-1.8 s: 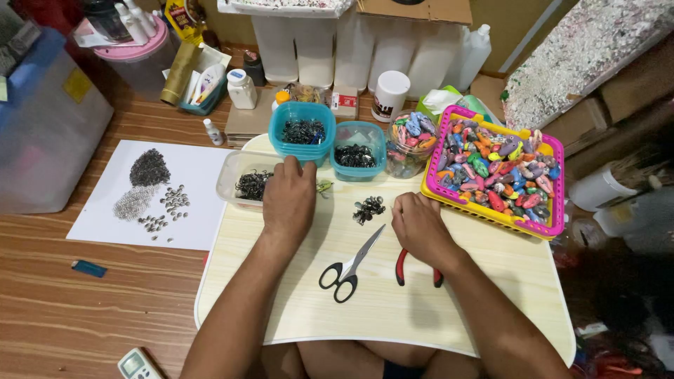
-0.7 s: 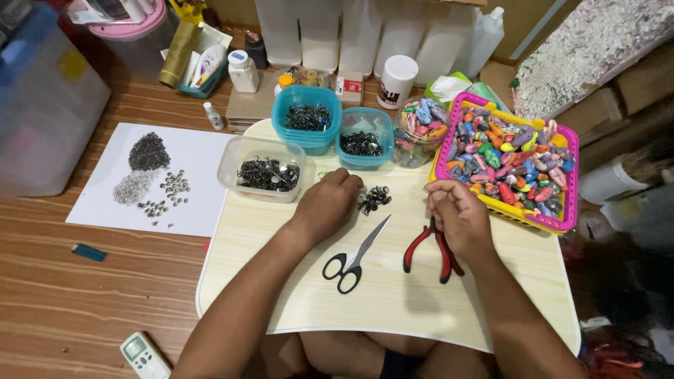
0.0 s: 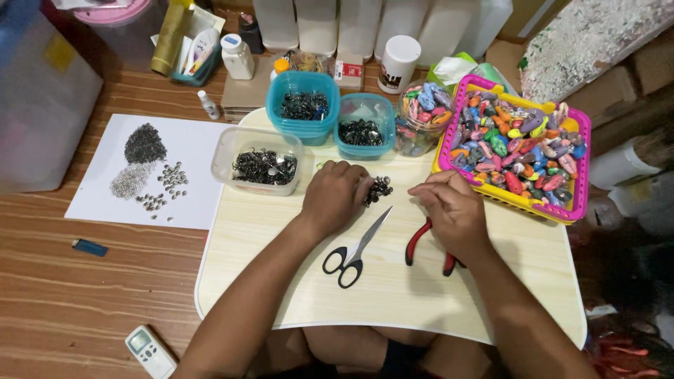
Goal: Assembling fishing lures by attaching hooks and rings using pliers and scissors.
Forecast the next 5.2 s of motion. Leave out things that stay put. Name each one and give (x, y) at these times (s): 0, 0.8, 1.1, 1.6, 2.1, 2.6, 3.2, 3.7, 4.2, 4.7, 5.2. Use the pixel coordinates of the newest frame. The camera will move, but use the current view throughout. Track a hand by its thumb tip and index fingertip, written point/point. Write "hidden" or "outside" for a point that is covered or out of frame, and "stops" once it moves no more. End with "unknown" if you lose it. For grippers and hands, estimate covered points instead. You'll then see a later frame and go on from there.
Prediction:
left hand: (369, 182)/(364, 180) (381, 175)/(378, 171) (383, 175)/(383, 166) (383, 177)/(383, 166) (382, 175)/(382, 166) (379, 180)/(377, 173) (380, 180)/(377, 173) (377, 182)/(374, 175) (383, 180)/(382, 171) (383, 183)/(380, 166) (391, 180)/(390, 166)
right hand: (420, 193)/(414, 190) (407, 182)/(399, 170) (392, 190)/(393, 169) (386, 191)/(392, 176) (386, 191)/(393, 179) (393, 190)/(397, 179) (388, 193)/(398, 180) (397, 184)/(402, 172) (394, 188)/(396, 178) (398, 184)/(399, 175) (404, 184)/(407, 181)

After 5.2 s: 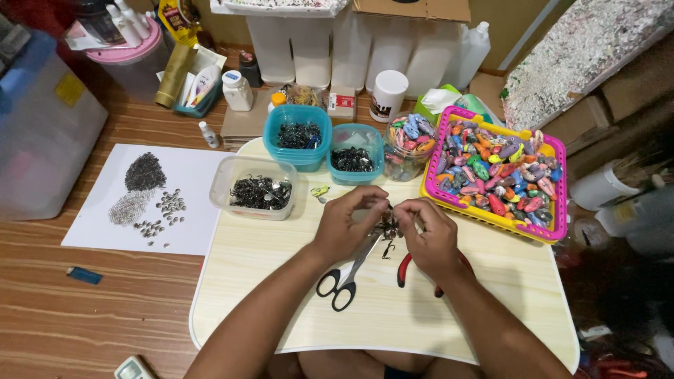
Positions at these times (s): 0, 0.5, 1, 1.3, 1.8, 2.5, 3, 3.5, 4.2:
left hand: (386, 208)/(384, 195) (384, 208)/(387, 197) (385, 211)/(391, 199) (380, 212)/(383, 195) (381, 203)/(384, 188) (381, 202)/(387, 191) (390, 218)/(396, 202) (390, 217)/(398, 210) (389, 215)/(394, 205)

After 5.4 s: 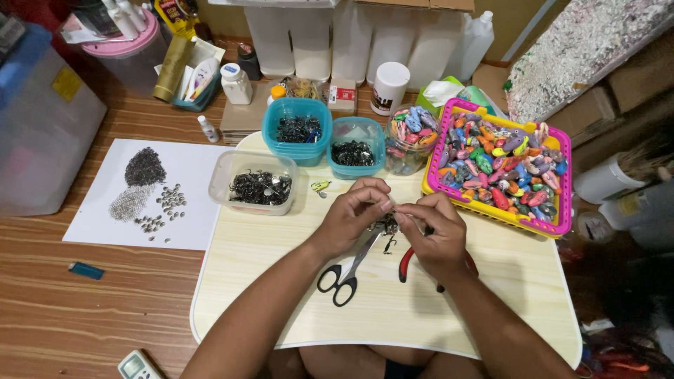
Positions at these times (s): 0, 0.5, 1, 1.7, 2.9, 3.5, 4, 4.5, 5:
purple lure body: hidden hidden hidden hidden hidden hidden hidden (471, 166) (404, 203)
thin threading wire: hidden hidden (399, 202) hidden (402, 184) (403, 187) (397, 184) (390, 182) hidden
left hand: (387, 207)/(390, 211) (389, 206)/(394, 210) (386, 203)/(390, 204) (376, 200)/(374, 194) (388, 205)/(396, 201) (391, 213)/(401, 206) (393, 216)/(399, 208) (389, 217)/(395, 208) (392, 207)/(394, 193)
right hand: (397, 218)/(400, 207) (400, 216)/(403, 204) (407, 209)/(411, 197) (451, 208)/(449, 204) (463, 182)/(464, 160) (466, 176)/(472, 159) (444, 166)/(450, 150) (467, 170)/(475, 161) (409, 215)/(418, 201)

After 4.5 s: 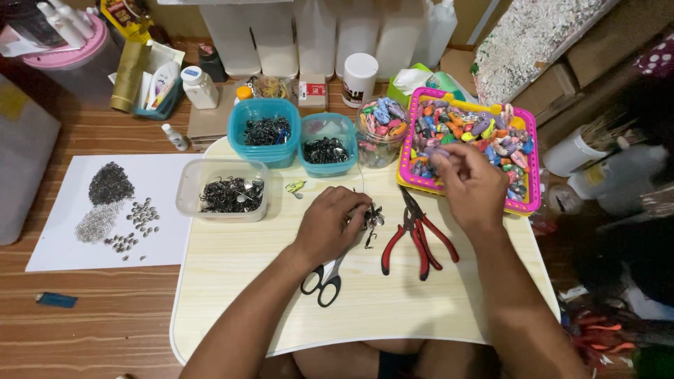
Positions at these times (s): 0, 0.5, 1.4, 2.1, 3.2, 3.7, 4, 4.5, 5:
black-handled scissors: (332, 270) (332, 270) (332, 270) (330, 267) (421, 179) (353, 208) (362, 210) (387, 217) (368, 227)
purple lure body: (439, 154) (376, 197) (351, 185) (352, 184) hidden hidden hidden (341, 180) (330, 182)
black hook with ring and spinner blade: (371, 211) (369, 208) (356, 202) (358, 202) hidden hidden hidden hidden hidden
left hand: (363, 212)/(368, 203) (365, 203)/(366, 187) (347, 192)/(348, 172) (345, 190)/(348, 168) (363, 209)/(378, 216) (341, 194)/(354, 206) (345, 193)/(351, 192) (336, 189)/(329, 186) (317, 178)/(327, 166)
right hand: (436, 158)/(443, 149) (382, 209)/(391, 194) (347, 280)/(335, 256) (326, 299)/(312, 290) (439, 196)/(452, 182) (380, 222)/(365, 233) (377, 240)/(363, 240) (386, 246)/(387, 257) (378, 256)/(373, 266)

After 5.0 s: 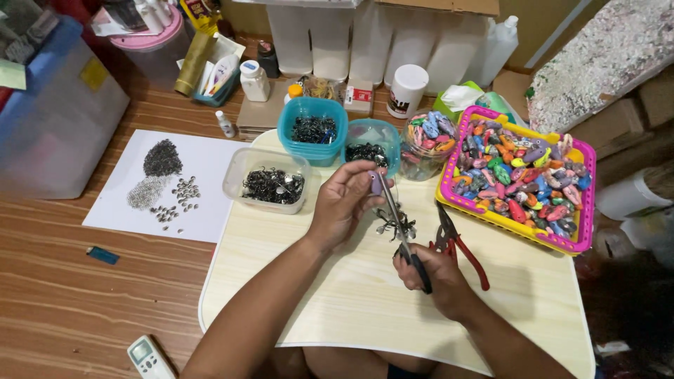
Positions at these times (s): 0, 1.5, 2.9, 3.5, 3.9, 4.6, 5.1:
black-handled scissors: (401, 235) (402, 236) (405, 237) (408, 234) (411, 231) (429, 222) (412, 226)
purple lure body: (375, 183) (376, 180) (375, 179) (368, 171) (376, 174) (372, 191) (377, 197)
left hand: (363, 177)/(374, 167) (364, 177)/(379, 162) (364, 177)/(377, 160) (355, 168)/(361, 142) (364, 173)/(378, 158) (366, 186)/(370, 178) (374, 199)/(371, 185)
right hand: (411, 264)/(404, 273) (406, 262)/(406, 270) (409, 262)/(415, 273) (425, 263)/(428, 277) (425, 265)/(428, 273) (434, 257)/(446, 252) (422, 266)/(447, 244)

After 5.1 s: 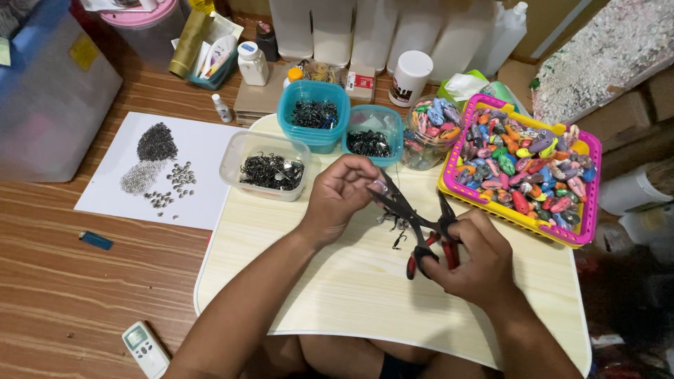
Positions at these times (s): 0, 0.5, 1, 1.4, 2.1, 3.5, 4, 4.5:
black-handled scissors: (413, 217) (435, 217) (415, 219) (412, 219) (414, 219) (433, 220) (419, 207) (389, 245)
purple lure body: (378, 186) (386, 187) (380, 193) (385, 199) hidden (393, 196) (385, 185) (386, 189)
left hand: (374, 189)/(372, 174) (375, 187)/(385, 171) (376, 194)/(381, 182) (382, 202)/(380, 188) (382, 203)/(372, 189) (383, 195)/(390, 181) (386, 199)/(384, 176) (386, 194)/(391, 182)
right hand: (422, 257)/(448, 236) (439, 248)/(463, 234) (422, 257)/(448, 235) (421, 256)/(446, 236) (424, 259)/(451, 244) (437, 253)/(449, 253) (425, 244)/(447, 242) (395, 270)/(411, 256)

